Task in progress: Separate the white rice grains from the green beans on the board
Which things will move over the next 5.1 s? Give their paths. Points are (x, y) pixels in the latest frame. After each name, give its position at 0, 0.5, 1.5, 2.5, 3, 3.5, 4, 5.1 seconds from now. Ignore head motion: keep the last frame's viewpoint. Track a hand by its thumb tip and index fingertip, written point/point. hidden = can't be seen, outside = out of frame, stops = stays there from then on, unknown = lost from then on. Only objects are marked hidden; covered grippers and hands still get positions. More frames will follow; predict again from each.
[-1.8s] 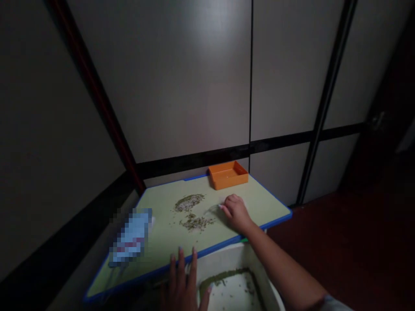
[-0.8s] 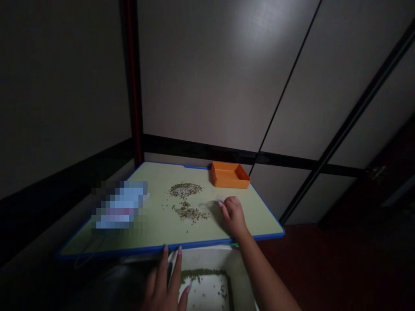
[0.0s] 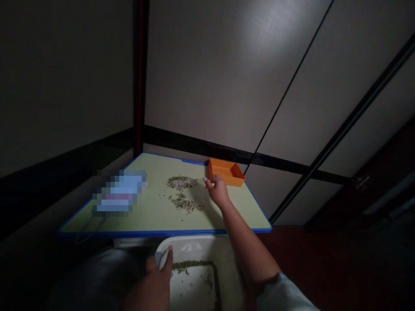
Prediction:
clear plastic scraper: (203, 182) (201, 195) (195, 195) (190, 193) (188, 192) (187, 193) (185, 196) (201, 193)
left hand: (158, 275)/(171, 252) (182, 281)/(192, 243) (176, 258)/(177, 231) (171, 258)/(177, 232) stops
right hand: (206, 180)/(207, 188) (206, 184)/(205, 193) (197, 190)/(200, 192) (194, 187)/(193, 189) (188, 191)/(189, 191) (187, 194)/(188, 193) (186, 195)/(188, 194) (207, 185)/(207, 187)

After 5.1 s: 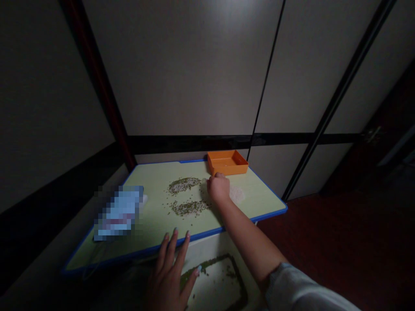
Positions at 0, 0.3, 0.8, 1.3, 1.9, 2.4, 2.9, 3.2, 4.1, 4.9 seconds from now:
clear plastic scraper: (205, 191) (200, 193) (188, 198) (186, 201) (186, 203) (186, 202) (185, 205) (185, 206) (185, 207) (186, 218)
scattered mix of green beans and rice: (189, 207) (189, 207) (186, 208) (186, 210) (185, 211) (185, 211) (185, 214) (185, 215) stops
right hand: (209, 181)/(210, 183) (201, 186)/(203, 187) (190, 194)/(192, 195) (186, 201)/(189, 201) (186, 203)/(189, 204) (187, 200)/(190, 203) (184, 206)/(190, 208) (183, 207)/(189, 210) (184, 208)/(189, 212) (186, 220)/(195, 216)

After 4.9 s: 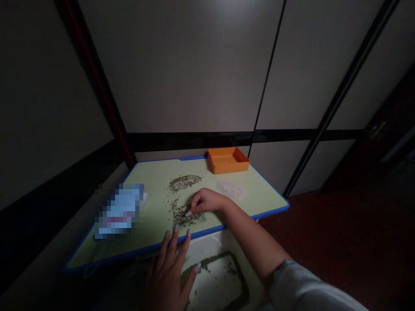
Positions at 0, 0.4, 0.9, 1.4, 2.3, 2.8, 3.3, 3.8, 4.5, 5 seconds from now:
clear plastic scraper: (187, 216) (187, 210) (186, 209) (186, 208) (186, 207) (185, 206) (186, 206) (186, 209) (186, 206) (212, 199)
right hand: (187, 218)/(196, 214) (187, 211)/(199, 208) (186, 211)/(195, 211) (187, 209)/(195, 210) (186, 208)/(193, 209) (185, 207)/(193, 209) (187, 206)/(195, 207) (186, 210)/(194, 212) (186, 205)/(193, 210) (215, 194)/(220, 202)

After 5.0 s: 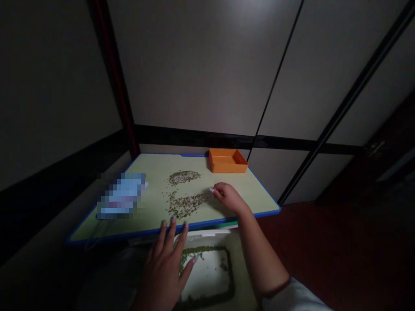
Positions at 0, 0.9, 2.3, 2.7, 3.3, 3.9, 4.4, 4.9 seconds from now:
clear plastic scraper: (207, 194) (204, 196) (208, 197) (206, 198) (204, 198) stops
left hand: (190, 255)/(188, 227) (183, 250)/(176, 225) stops
right hand: (211, 190)/(215, 198) (208, 194)/(213, 201) (211, 193)/(219, 200) (210, 194)/(217, 201) (207, 196)/(214, 202) stops

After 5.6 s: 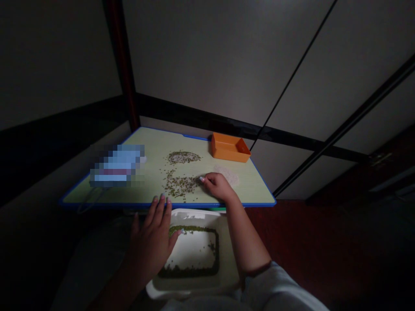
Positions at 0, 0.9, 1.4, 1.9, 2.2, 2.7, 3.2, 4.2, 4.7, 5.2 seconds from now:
clear plastic scraper: (198, 183) (197, 185) (196, 184) (194, 185) (197, 184) (198, 184) (196, 184) (190, 183) (187, 180) (191, 184)
right hand: (201, 180)/(206, 188) (200, 181)/(205, 190) (199, 181)/(203, 190) (197, 181)/(203, 190) (200, 180)/(207, 189) (200, 180)/(205, 189) (198, 180)/(203, 188) (193, 179)/(197, 187) (189, 177)/(193, 184) (193, 182)/(195, 188)

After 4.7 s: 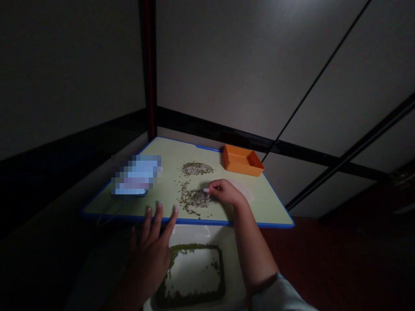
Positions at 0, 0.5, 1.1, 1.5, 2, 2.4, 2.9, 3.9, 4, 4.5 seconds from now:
clear plastic scraper: (203, 194) (206, 198) (206, 198) (205, 200) (204, 199) (201, 199) (204, 205) (202, 207) (203, 207) (203, 201)
left hand: (160, 244)/(176, 213) (168, 240)/(177, 212) stops
right hand: (205, 190)/(209, 198) (209, 196)/(211, 202) (207, 196)/(211, 202) (208, 197)/(212, 204) (206, 197)/(210, 204) (202, 198)/(210, 204) (203, 202)/(214, 206) (202, 205)/(210, 210) (203, 204)/(211, 210) (204, 199)/(212, 206)

